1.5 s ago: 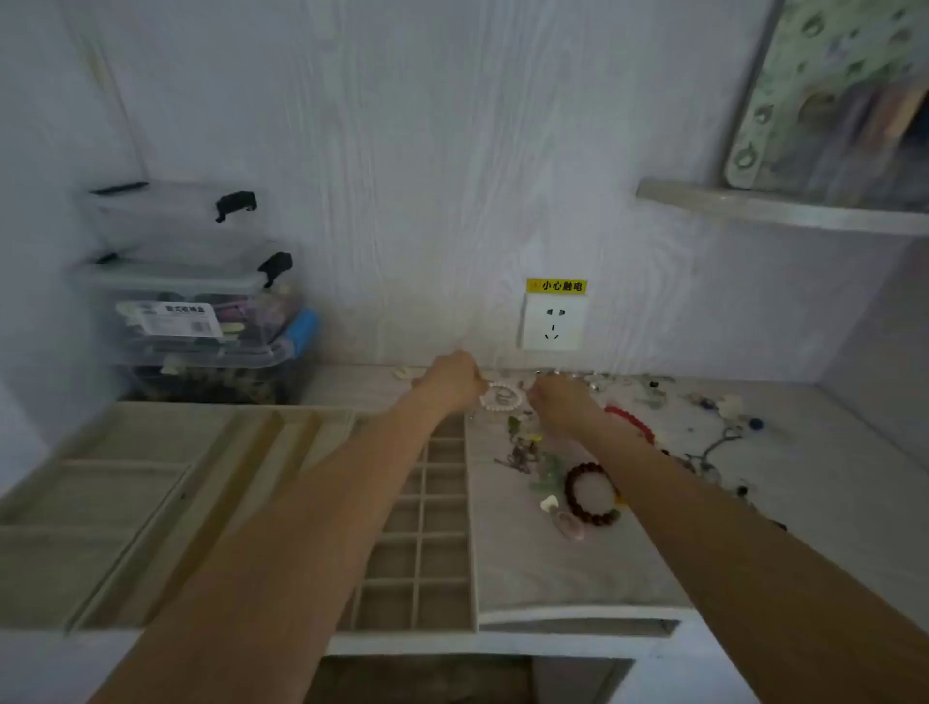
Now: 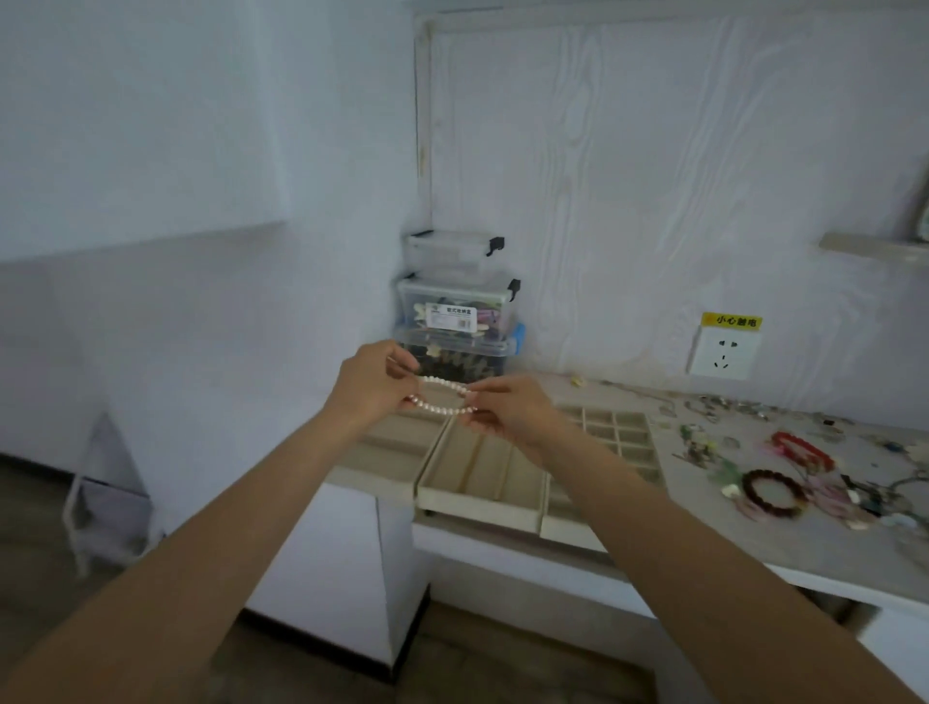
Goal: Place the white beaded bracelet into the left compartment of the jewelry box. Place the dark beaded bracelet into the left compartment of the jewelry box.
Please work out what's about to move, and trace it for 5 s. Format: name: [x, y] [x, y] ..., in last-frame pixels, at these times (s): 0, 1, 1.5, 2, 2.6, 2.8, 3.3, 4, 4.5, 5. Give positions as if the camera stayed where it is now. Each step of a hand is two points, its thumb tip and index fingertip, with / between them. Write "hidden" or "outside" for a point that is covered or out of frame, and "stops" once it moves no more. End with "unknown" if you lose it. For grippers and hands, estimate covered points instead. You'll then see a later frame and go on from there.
white beaded bracelet: [443, 396] [364, 455] stops
dark beaded bracelet: [774, 492] [774, 492] [774, 492] [774, 492] [774, 492] [774, 492] [774, 492] [774, 492] [770, 494] [677, 419]
left hand: [417, 385]/[418, 369] [316, 453]/[351, 457] [313, 456]/[345, 455] [311, 458]/[338, 455] [320, 467]/[351, 459] [319, 472]/[354, 460] [327, 460]/[366, 445] [718, 448]/[720, 454] [757, 473]/[734, 459] [670, 410]/[661, 389]
right hand: [466, 398]/[457, 397] [396, 463]/[379, 467] [389, 461]/[370, 455] [381, 453]/[379, 461] [389, 456]/[377, 466] [385, 458]/[378, 465] [393, 454]/[380, 447] [766, 467]/[748, 453] [788, 484]/[813, 497] [695, 416]/[704, 405]

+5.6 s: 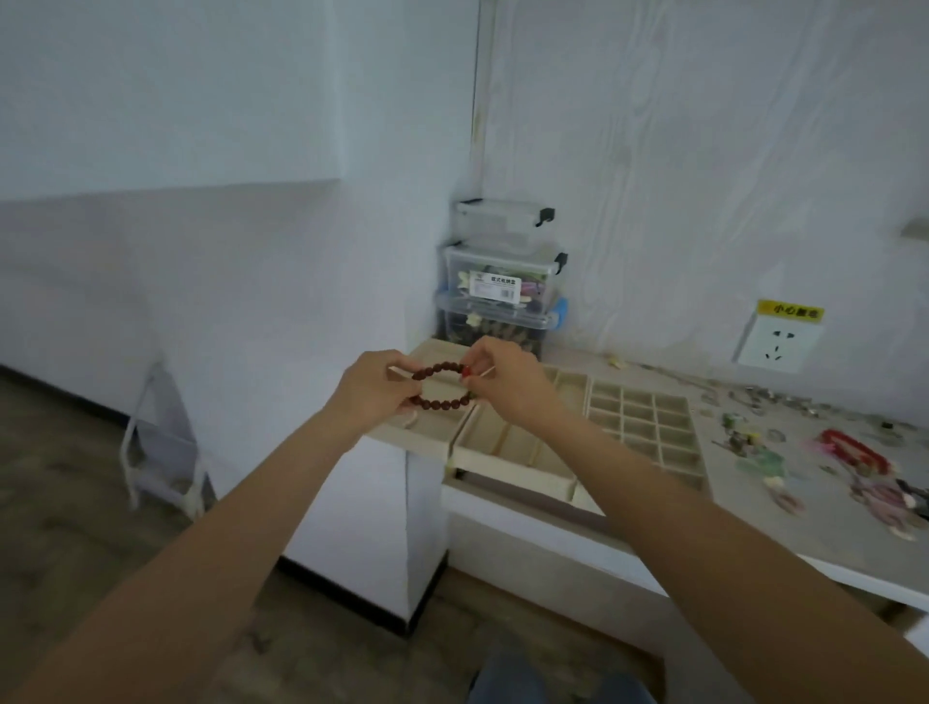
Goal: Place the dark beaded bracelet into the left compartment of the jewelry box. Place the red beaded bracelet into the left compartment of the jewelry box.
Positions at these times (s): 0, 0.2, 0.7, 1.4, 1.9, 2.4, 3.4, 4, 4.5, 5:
dark beaded bracelet: [441, 386] [430, 406] [432, 424] stops
red beaded bracelet: [852, 451] [852, 451] [852, 451] [852, 451] [852, 451] [852, 451] [852, 451] [836, 458] [821, 380] [637, 334]
left hand: [422, 388]/[426, 375] [414, 409]/[416, 398] [369, 400]/[408, 406] [378, 426]/[425, 419] [374, 431]/[427, 426] [391, 423]/[427, 406] [694, 344]/[690, 354] [816, 432]/[820, 417] [819, 358]/[817, 360] [638, 310]/[638, 292]
right hand: [463, 377]/[462, 361] [452, 387]/[444, 381] [451, 405]/[438, 404] [455, 404]/[450, 411] [461, 406]/[450, 411] [468, 407]/[452, 418] [733, 395]/[720, 385] [874, 447]/[879, 465] [852, 345]/[861, 343] [663, 317]/[655, 313]

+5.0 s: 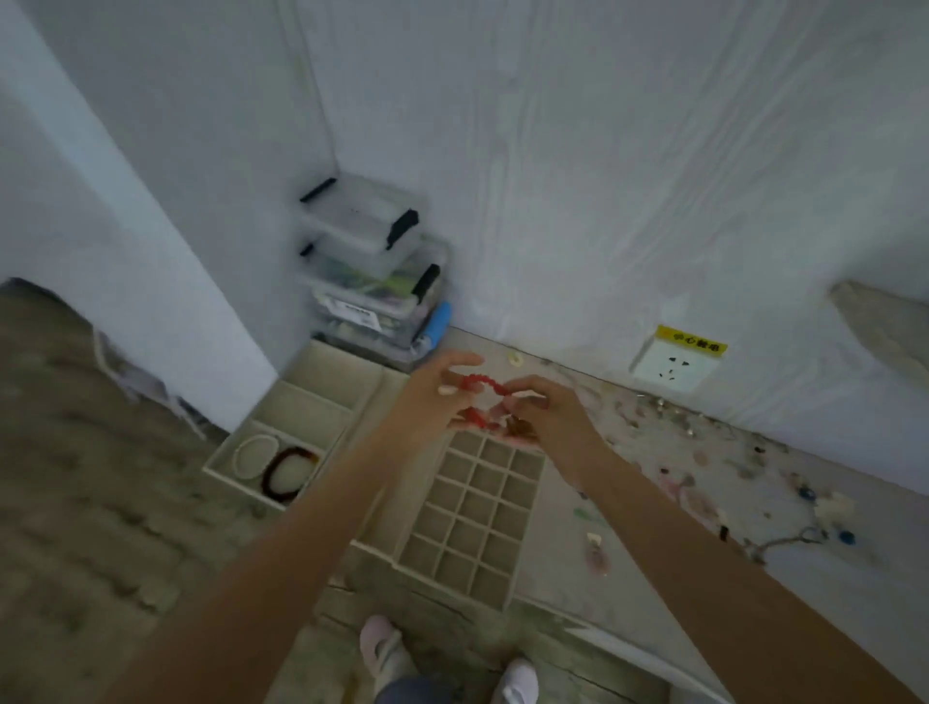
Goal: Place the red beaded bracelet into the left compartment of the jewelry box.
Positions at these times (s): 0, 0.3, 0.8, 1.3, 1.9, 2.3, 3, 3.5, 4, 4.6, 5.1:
red beaded bracelet: [486, 402] [357, 416] [288, 406] stops
left hand: [474, 397]/[483, 369] [341, 407]/[356, 400] [257, 408]/[268, 398] [231, 417]/[259, 401] [240, 425]/[271, 398] [252, 437]/[293, 405] [253, 428]/[295, 407] [249, 423]/[266, 420] [257, 430]/[291, 414] [246, 437]/[272, 430] [257, 432]/[282, 419]
right hand: [505, 401]/[497, 395] [373, 413]/[370, 410] [302, 389]/[304, 387] [294, 384]/[292, 394] [307, 387]/[305, 390] [301, 385]/[304, 386] [297, 382]/[293, 377] [292, 401]/[300, 391] [313, 388]/[303, 392] [309, 388]/[306, 394] [314, 390]/[318, 389]

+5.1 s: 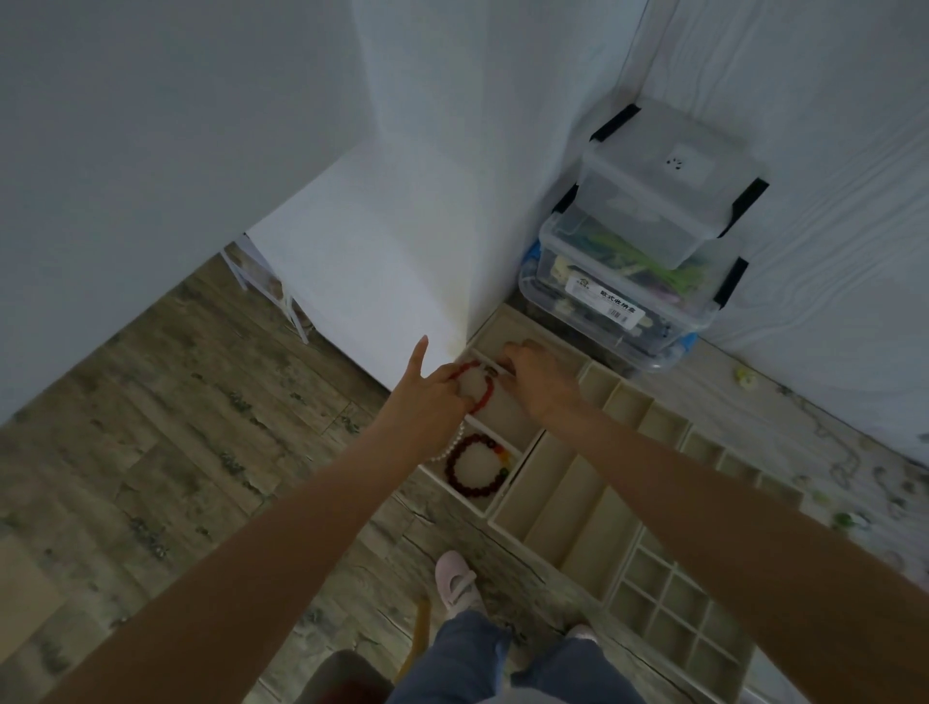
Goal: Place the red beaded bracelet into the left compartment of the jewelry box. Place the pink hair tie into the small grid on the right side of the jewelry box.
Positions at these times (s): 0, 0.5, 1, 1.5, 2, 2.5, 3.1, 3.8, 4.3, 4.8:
pink hair tie: hidden hidden outside outside outside outside outside [689, 585] [625, 596] [624, 598]
left hand: [447, 412]/[467, 397] [571, 415]/[590, 389] [887, 555]/[893, 516] outside outside outside outside [687, 599]/[695, 596] [630, 619]/[625, 593] [644, 619]/[628, 576]
right hand: [505, 369]/[505, 367] [613, 422]/[590, 397] outside outside outside outside outside/[924, 625] [706, 588]/[704, 585] [647, 618]/[645, 598] [640, 614]/[644, 597]

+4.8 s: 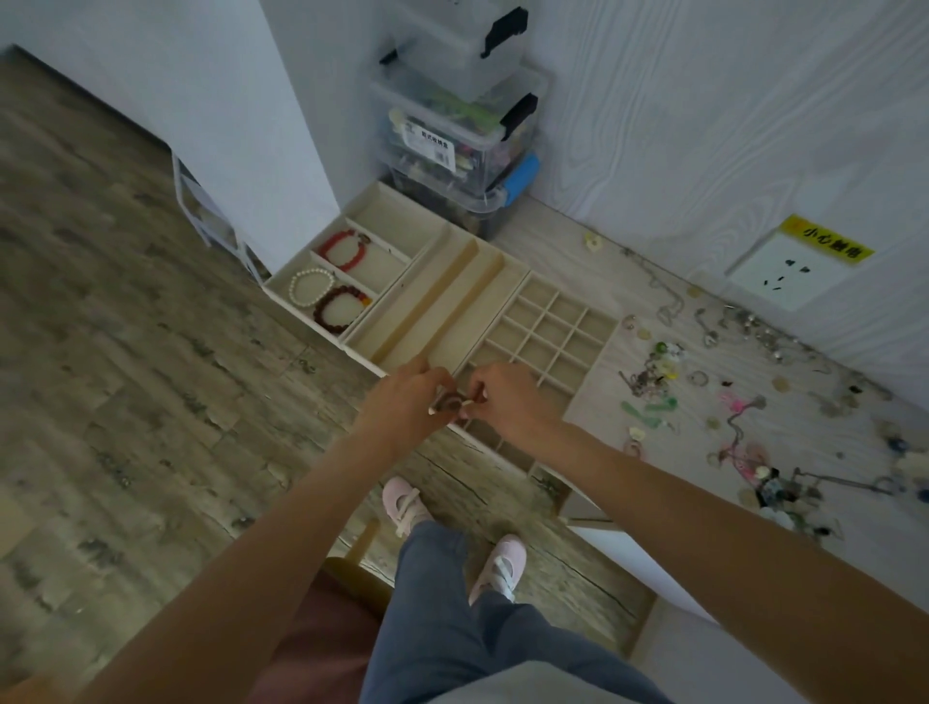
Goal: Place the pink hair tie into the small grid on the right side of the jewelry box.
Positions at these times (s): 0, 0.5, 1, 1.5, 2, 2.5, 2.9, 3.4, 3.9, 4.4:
left hand: [458, 407]/[454, 380] [445, 409]/[455, 390] [451, 412]/[465, 390] [439, 413]/[448, 397] [437, 415]/[440, 401] [440, 413]/[468, 383] [438, 416]/[465, 385] [436, 418]/[451, 396] [438, 419]/[448, 404] [434, 416]/[452, 396]
right hand: [460, 408]/[468, 399] [454, 412]/[469, 391] [483, 392]/[474, 390] [465, 393]/[467, 401] [466, 400]/[463, 401] [467, 404]/[457, 398] [462, 396]/[460, 396] [456, 398]/[464, 396] [461, 394]/[469, 404] [463, 400]/[465, 386]

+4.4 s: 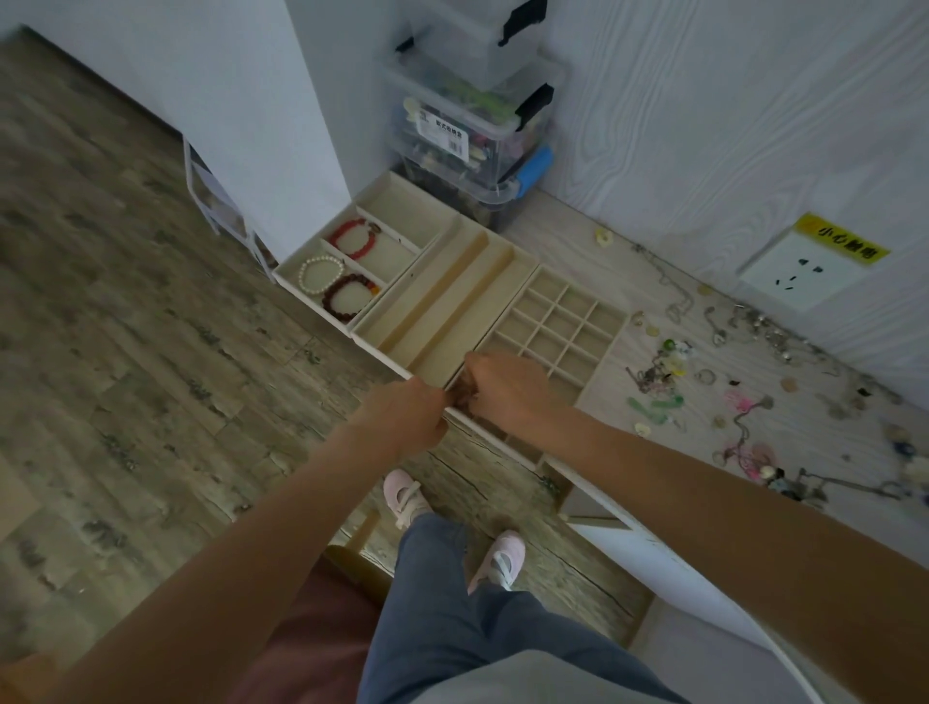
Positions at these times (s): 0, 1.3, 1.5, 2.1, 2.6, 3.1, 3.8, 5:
pink hair tie: [459, 393] [464, 394] [469, 397] [479, 386] [468, 381] [466, 386] [461, 388] [458, 394]
left hand: [441, 406]/[458, 387] [454, 396]/[452, 379] [461, 386]/[460, 376] [477, 385]/[472, 373] [468, 378]/[465, 374] [460, 378]/[462, 366] [467, 404]/[459, 382] [455, 401]/[456, 396]
right hand: [470, 391]/[471, 377] [467, 400]/[475, 380] [487, 354]/[481, 357] [478, 388]/[471, 375] [479, 386]/[469, 380] [465, 386]/[469, 388] [459, 384]/[461, 390] [459, 390]/[470, 384]

